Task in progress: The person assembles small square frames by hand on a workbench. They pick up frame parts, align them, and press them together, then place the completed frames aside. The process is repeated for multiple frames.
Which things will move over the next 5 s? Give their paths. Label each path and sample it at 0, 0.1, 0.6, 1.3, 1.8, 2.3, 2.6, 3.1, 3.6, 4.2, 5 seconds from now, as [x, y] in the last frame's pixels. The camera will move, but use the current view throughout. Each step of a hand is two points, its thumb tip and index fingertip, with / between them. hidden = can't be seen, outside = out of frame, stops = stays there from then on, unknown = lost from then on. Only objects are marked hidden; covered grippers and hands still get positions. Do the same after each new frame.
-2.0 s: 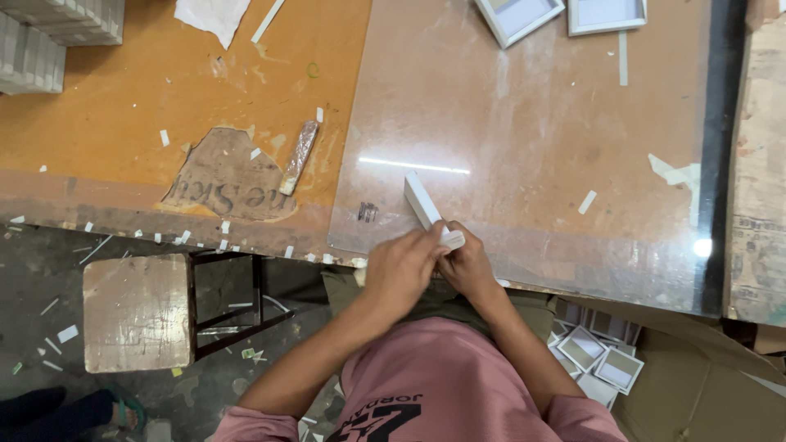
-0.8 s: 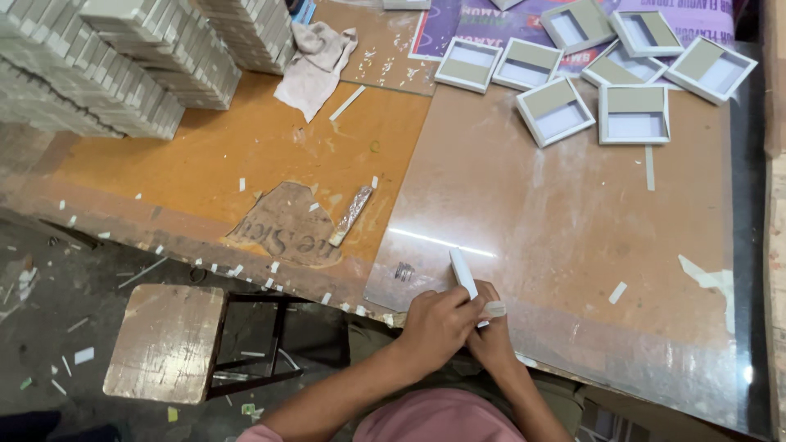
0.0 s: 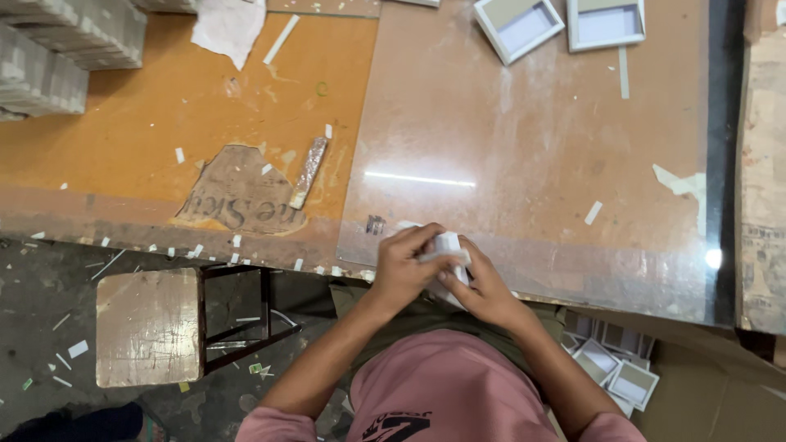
white square box frame: [447, 263] [448, 258] [422, 221] [442, 222] [444, 232] [480, 213] [469, 221] [467, 220] [472, 213] [462, 220] [462, 222]
flat wooden smoothing stick: [430, 257] [422, 227] [380, 183] [446, 257] [374, 171] [421, 227] [434, 220] [431, 221] [429, 220] [415, 215] [427, 219]
left hand: [457, 257]/[446, 234] [442, 246]/[438, 229] [385, 177]/[385, 173] [453, 259]/[452, 236] [384, 172]/[381, 160] [452, 236]/[427, 196] [449, 219]/[443, 193] [446, 221]/[433, 190] [444, 220]/[439, 184] [434, 217]/[402, 183] [452, 215]/[424, 192]
right hand: [440, 277]/[441, 242] [440, 271]/[440, 247] [447, 256]/[446, 243] [448, 277]/[444, 257] [434, 273]/[438, 256] [500, 222]/[516, 209] [497, 222]/[505, 212] [500, 202]/[501, 205] [496, 242]/[506, 223] [443, 262]/[443, 243] [475, 245]/[463, 227]

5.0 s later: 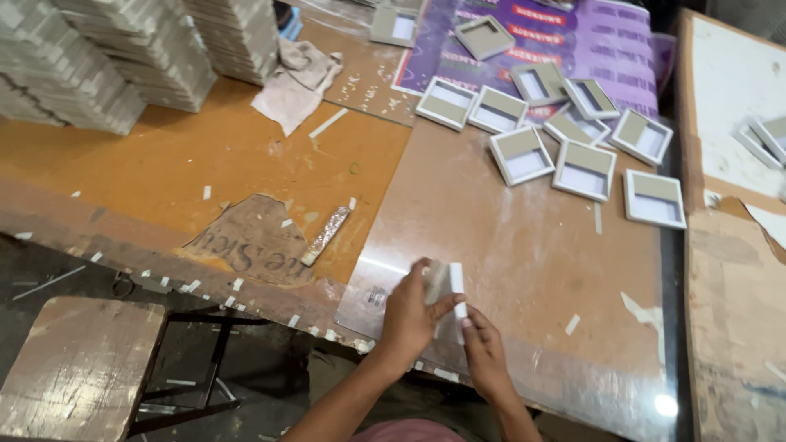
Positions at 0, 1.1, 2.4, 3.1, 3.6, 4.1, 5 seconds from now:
white square box frame: [457, 298] [479, 290] [466, 299] [458, 309] [466, 277] [482, 272] [467, 336]
flat wooden smoothing stick: [431, 289] [423, 271] [453, 293] [458, 279] [398, 285] [456, 299] [439, 310]
left hand: [454, 288]/[431, 265] [447, 269]/[457, 261] [484, 311]/[487, 307] [489, 294]/[493, 291] [402, 284]/[410, 280] [457, 263]/[469, 264] [468, 316]/[480, 301]
right hand: [462, 323]/[452, 306] [451, 334]/[478, 287] [460, 345]/[522, 283] [456, 349]/[503, 288] [466, 332]/[500, 287] [464, 296]/[482, 276] [491, 334]/[495, 324]

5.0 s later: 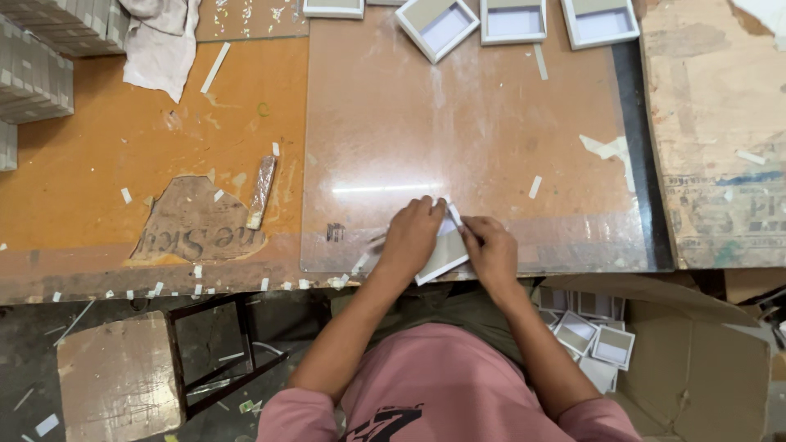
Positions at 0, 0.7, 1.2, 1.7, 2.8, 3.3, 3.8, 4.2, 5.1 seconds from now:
white square box frame: [440, 243] [436, 235] [433, 229] [469, 233] hidden hidden hidden hidden hidden
white square box frame: [437, 22] [437, 22] [437, 22] [437, 22] [392, 206] [405, 215] [404, 217] [404, 214] [401, 208]
flat wooden smoothing stick: [403, 230] [418, 235] [366, 248] [375, 284] [343, 221] [346, 245] [342, 248] [335, 230] [343, 211]
left hand: [434, 224]/[441, 204] [450, 239]/[457, 222] [392, 246]/[409, 232] [388, 288]/[397, 275] [359, 205]/[346, 196] [364, 240]/[376, 220] [363, 245]/[374, 221] [353, 223]/[361, 201] [355, 206]/[360, 189]
right hand: [462, 233]/[465, 220] [448, 267]/[476, 235] [443, 260]/[462, 233] [468, 274]/[479, 235] [374, 250]/[382, 240] [386, 250]/[390, 248] [386, 261]/[390, 248] [392, 260]/[393, 248] [399, 249]/[409, 201]

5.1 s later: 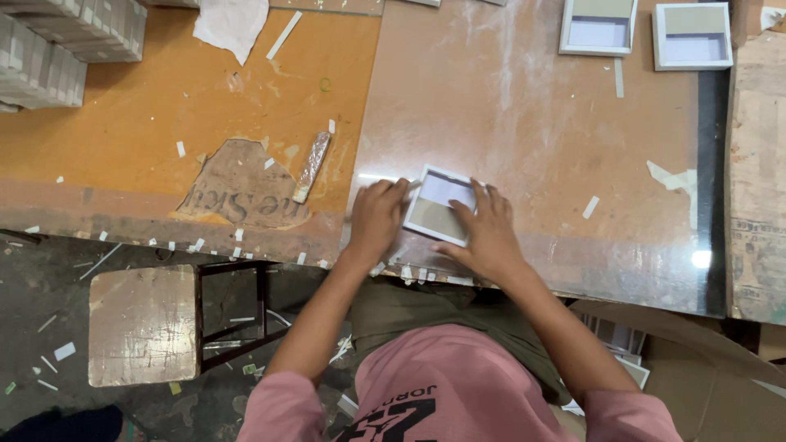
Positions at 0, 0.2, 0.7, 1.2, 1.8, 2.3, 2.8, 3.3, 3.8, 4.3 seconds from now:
white square box frame: [443, 206] [448, 208] [428, 205] [421, 202] [403, 226] [402, 223] [398, 218] [401, 212] [436, 219] [439, 219]
flat wooden smoothing stick: [387, 199] [393, 182] [364, 267] [369, 174] [358, 244] [349, 240] [370, 278] [344, 237] [355, 259] [403, 172]
left hand: [400, 196]/[409, 180] [412, 186]/[425, 173] [388, 269]/[399, 253] [390, 174]/[401, 163] [372, 245]/[383, 226] [366, 222]/[365, 205] [398, 271]/[395, 242] [367, 228]/[372, 211] [365, 257]/[365, 236] [434, 182]/[444, 171]
right hand: [435, 247]/[454, 202] [429, 242]/[448, 204] [466, 234]/[437, 208] [423, 237]/[441, 198] [448, 243]/[433, 225] [431, 246]/[431, 219] [426, 244]/[429, 217] [424, 244]/[429, 220] [480, 212]/[464, 225] [425, 258]/[469, 207]

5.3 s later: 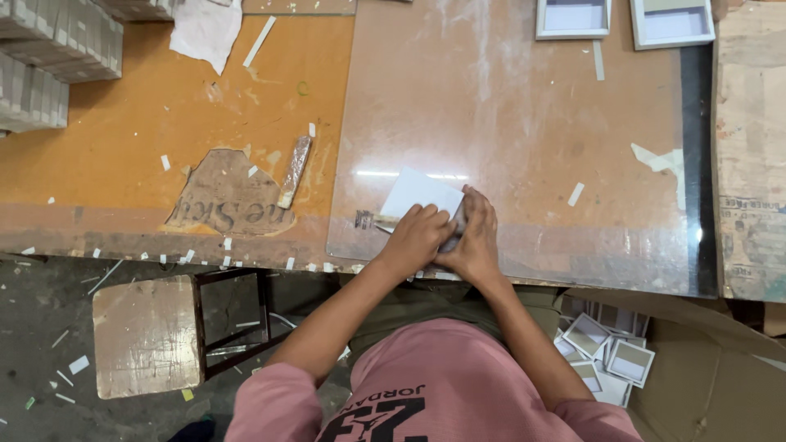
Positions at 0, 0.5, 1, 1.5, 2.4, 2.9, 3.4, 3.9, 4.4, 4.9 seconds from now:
white square box frame: [421, 206] [492, 212] [478, 199] [463, 204] [452, 216] [443, 221] [434, 221] [421, 228] [439, 235] [442, 265]
flat wooden smoothing stick: [408, 226] [350, 250] [443, 227] [468, 239] [441, 233] [386, 173] [435, 235] [383, 181] [430, 259] [374, 186]
left hand: [443, 239]/[452, 227] [371, 252]/[382, 236] [450, 232]/[460, 205] [468, 243]/[484, 220] [442, 233]/[448, 227] [410, 168]/[416, 153] [439, 239]/[439, 219] [396, 181]/[391, 168] [433, 258]/[442, 243] [392, 190]/[385, 179]
right hand: [426, 253]/[471, 188] [489, 258]/[533, 215] [470, 237]/[471, 228] [486, 243]/[468, 243] [473, 256]/[454, 222] [450, 263]/[442, 233] [468, 248]/[439, 235] [447, 269]/[440, 255] [430, 278]/[436, 229] [432, 303]/[443, 275]

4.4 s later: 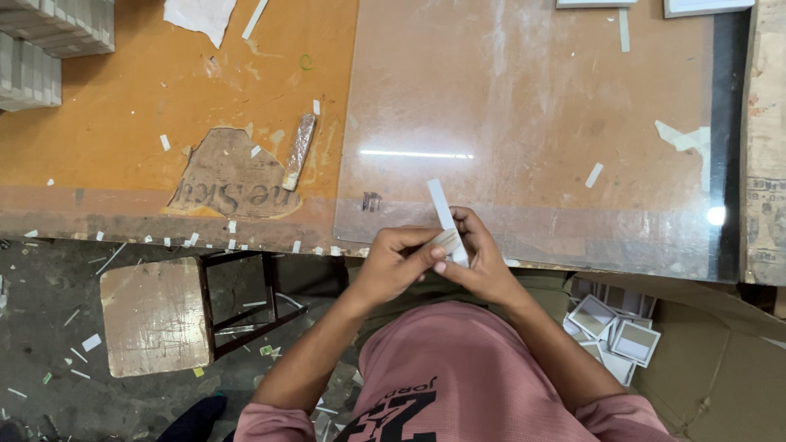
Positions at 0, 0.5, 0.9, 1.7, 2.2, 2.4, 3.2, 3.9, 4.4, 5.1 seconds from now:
white square box frame: [446, 221] [448, 252] [675, 354] hidden hidden hidden hidden hidden hidden hidden
white square box frame: [596, 2] [596, 2] [596, 2] [471, 102] [434, 173] [446, 174] [428, 196] [448, 198] [453, 213] [469, 238]
flat wooden smoothing stick: [436, 247] [378, 170] [368, 199] [377, 190] [410, 215] [389, 176] [396, 251] [408, 218] [400, 250] [384, 216]
left hand: [440, 247]/[449, 230] [397, 175]/[389, 163] [388, 191]/[378, 178] [395, 176]/[381, 161] [421, 208]/[433, 189] [410, 175]/[417, 157] [408, 248]/[407, 233] [424, 213]/[406, 196] [411, 248]/[420, 232] [391, 220]/[395, 204]
right hand: [436, 266]/[443, 215] [438, 291]/[449, 263] [608, 342]/[649, 349] [465, 173]/[475, 173] [435, 220]/[438, 216] [434, 220]/[437, 215] [453, 239]/[449, 229] [486, 181]/[468, 162] [434, 252]/[429, 207] [432, 255]/[434, 212]

